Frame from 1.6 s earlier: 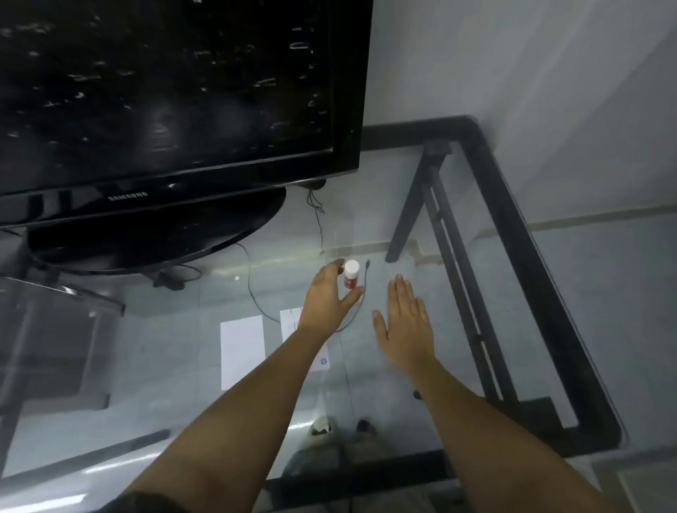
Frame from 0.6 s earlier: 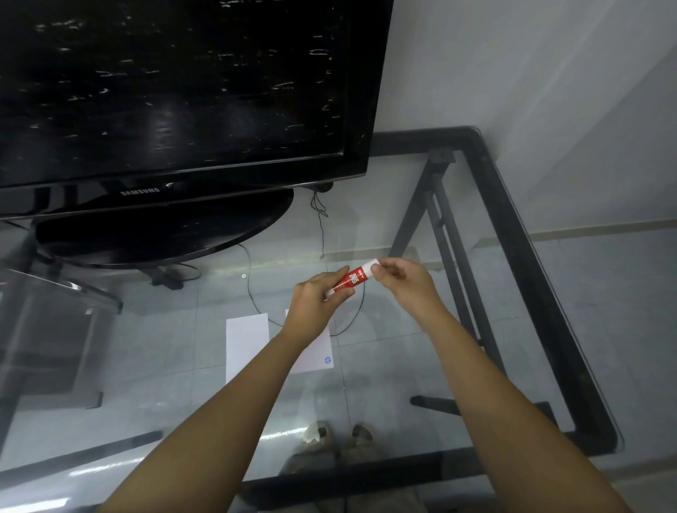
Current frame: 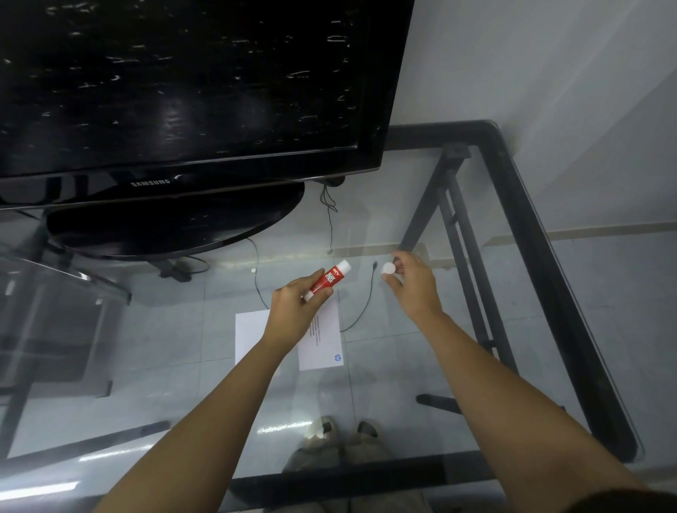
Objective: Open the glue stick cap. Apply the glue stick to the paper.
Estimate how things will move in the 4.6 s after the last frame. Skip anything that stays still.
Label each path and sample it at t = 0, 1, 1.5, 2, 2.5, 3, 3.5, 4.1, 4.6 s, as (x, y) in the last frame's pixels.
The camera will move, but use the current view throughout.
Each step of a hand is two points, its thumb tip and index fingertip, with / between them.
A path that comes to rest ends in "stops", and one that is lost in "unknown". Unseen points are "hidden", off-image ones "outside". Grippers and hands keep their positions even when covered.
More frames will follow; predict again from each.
red and white glue stick: (327, 280) (342, 280) (345, 275) (344, 271) (343, 264) (346, 256) (348, 260) (346, 257) (299, 243)
left hand: (330, 289)/(319, 267) (308, 279)/(327, 296) (323, 292)/(320, 283) (326, 295)/(311, 272) (321, 288)/(315, 260) (306, 266)/(318, 255) (312, 271)/(322, 266) (318, 284)/(314, 271) (272, 268)/(275, 259)
right hand: (385, 276)/(392, 256) (358, 260)/(351, 271) (366, 256)/(357, 264) (366, 250)/(358, 261) (367, 244)/(360, 259) (368, 239)/(368, 249) (365, 241)/(362, 245) (362, 243)/(359, 243) (339, 284)/(362, 245)

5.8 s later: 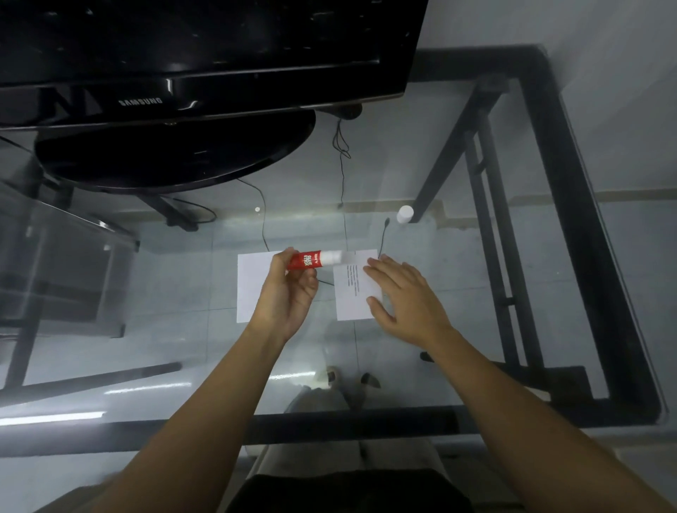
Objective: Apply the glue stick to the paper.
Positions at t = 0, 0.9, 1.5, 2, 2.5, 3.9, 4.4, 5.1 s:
red and white glue stick: (312, 259) (339, 283) (343, 286) (335, 279) (343, 242) (359, 252) (360, 259) (363, 221)
left hand: (297, 250)/(299, 253) (348, 293)/(344, 278) (354, 300)/(349, 282) (348, 292)/(342, 275) (353, 257)/(343, 245) (371, 272)/(364, 259) (371, 273)/(365, 259) (371, 227)/(363, 217)
right hand: (369, 297)/(368, 266) (364, 307)/(370, 260) (365, 306)/(371, 259) (372, 306)/(369, 256) (370, 308)/(378, 244) (368, 310)/(380, 244) (367, 310)/(380, 244) (368, 311)/(388, 244)

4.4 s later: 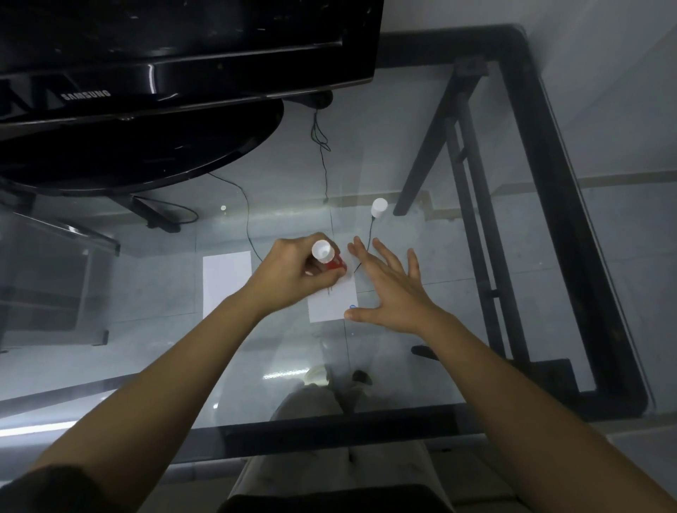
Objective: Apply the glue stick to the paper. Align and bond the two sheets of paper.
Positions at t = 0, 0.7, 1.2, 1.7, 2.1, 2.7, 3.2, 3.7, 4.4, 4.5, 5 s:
red and white glue stick: (328, 257) (330, 216) (333, 182) (351, 180) stops
white paper with printed text on one side: (332, 290) (332, 290) (332, 290) (332, 290) (332, 290) (332, 283) (333, 277) (362, 272) (390, 268) (390, 266) (341, 244)
blank white paper: (225, 279) (225, 279) (225, 279) (225, 279) (225, 279) (225, 279) (225, 279) (256, 284) (311, 278) (309, 279) (281, 308)
left hand: (341, 271)/(334, 256) (340, 222)/(331, 212) (339, 202)/(325, 183) (357, 202)/(349, 168) (314, 272)/(302, 244) (322, 279)/(306, 253) (286, 266)/(280, 241) (262, 293)/(258, 275) (311, 284)/(308, 257) (310, 281)/(307, 253) (332, 239)/(335, 249)
right hand: (341, 310)/(352, 240) (343, 311)/(362, 240) (342, 311)/(357, 241) (344, 311)/(359, 240) (344, 311)/(359, 240) (343, 307)/(352, 247) (352, 269)/(355, 263) (384, 267)/(386, 260) (408, 267)/(413, 253) (407, 264)/(414, 248) (358, 263)/(360, 254)

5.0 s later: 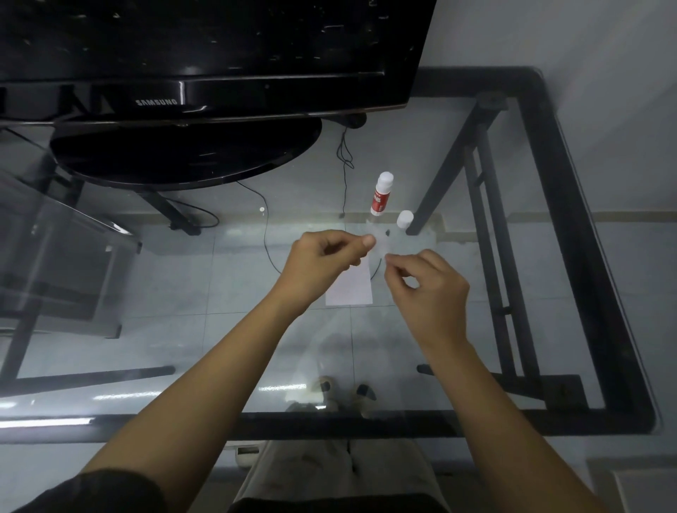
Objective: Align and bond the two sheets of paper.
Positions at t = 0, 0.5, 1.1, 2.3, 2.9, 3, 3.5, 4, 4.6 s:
white paper with printed text on one side: (379, 243) (364, 284) (349, 270) (348, 265) (348, 267) stops
left hand: (372, 237)/(371, 248) (337, 253)/(338, 264) (333, 256)/(326, 257) (329, 255)/(318, 255) (329, 257)/(318, 256) (330, 256)/(318, 254) (333, 257)/(321, 254) (335, 262)/(319, 248) (323, 320)/(340, 291)
right hand: (390, 263)/(392, 255) (380, 253)/(381, 247) (365, 244)/(370, 246) (358, 237)/(363, 239) (362, 240)/(367, 242) (362, 241)/(368, 243) (365, 251)/(371, 243) (353, 281)/(354, 245) (352, 282)/(356, 244)

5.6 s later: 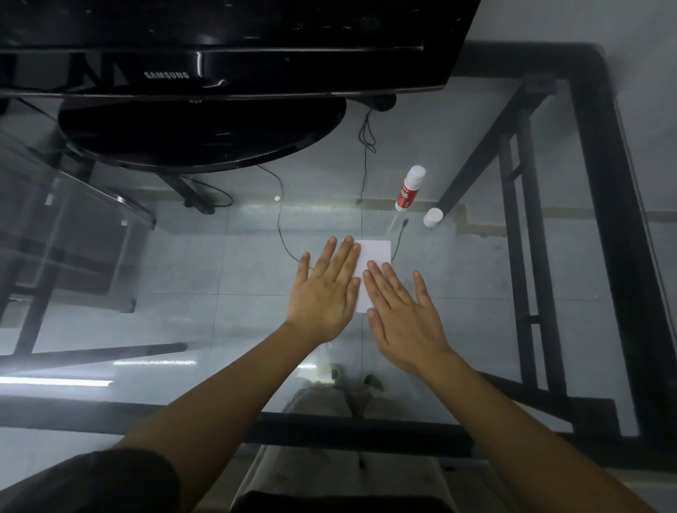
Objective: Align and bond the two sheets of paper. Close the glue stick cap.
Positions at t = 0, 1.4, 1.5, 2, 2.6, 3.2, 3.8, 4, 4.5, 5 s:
red and white glue stick: (409, 189) (409, 189) (409, 189) (409, 189) (409, 189) (409, 189) (409, 189) (409, 189) (411, 187) (403, 147)
left hand: (357, 278)/(351, 241) (355, 278)/(351, 242) (355, 277)/(350, 241) (357, 304)/(374, 271) (349, 257)/(357, 223) (359, 287)/(359, 248) (351, 256)/(340, 215) (384, 218)/(374, 183) (411, 201)/(399, 188) (397, 174)/(377, 168)
right hand: (367, 305)/(369, 266) (385, 271)/(393, 234) (385, 278)/(393, 239) (387, 284)/(393, 244) (385, 283)/(393, 244) (386, 283)/(394, 244) (408, 274)/(427, 237) (420, 277)/(439, 245) (420, 279)/(438, 246) (467, 170)/(444, 185)

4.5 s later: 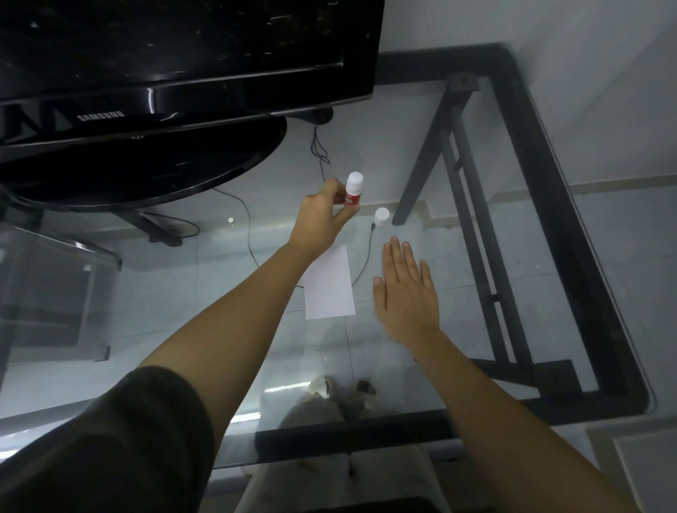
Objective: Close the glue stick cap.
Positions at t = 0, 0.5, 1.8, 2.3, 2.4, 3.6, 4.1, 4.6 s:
red and white glue stick: (353, 191) (318, 156) (328, 41) (319, 23) (316, 20) (311, 57) (294, 79) (295, 88)
white glue stick cap: (381, 217) (381, 217) (381, 217) (381, 217) (381, 217) (381, 217) (380, 219) (351, 74)
left hand: (356, 204)/(344, 193) (321, 181)/(302, 178) (277, 78)/(301, 131) (276, 71)/(292, 102) (267, 60)/(295, 123) (305, 123)/(279, 102) (287, 129)/(266, 121) (293, 135)/(272, 127)
right hand: (377, 275)/(390, 242) (386, 168)/(371, 185) (345, 1)/(335, 29) outside/(329, 1) outside/(322, 3) (330, 16)/(323, 49) (378, 229)/(371, 207) (344, 83)/(349, 61)

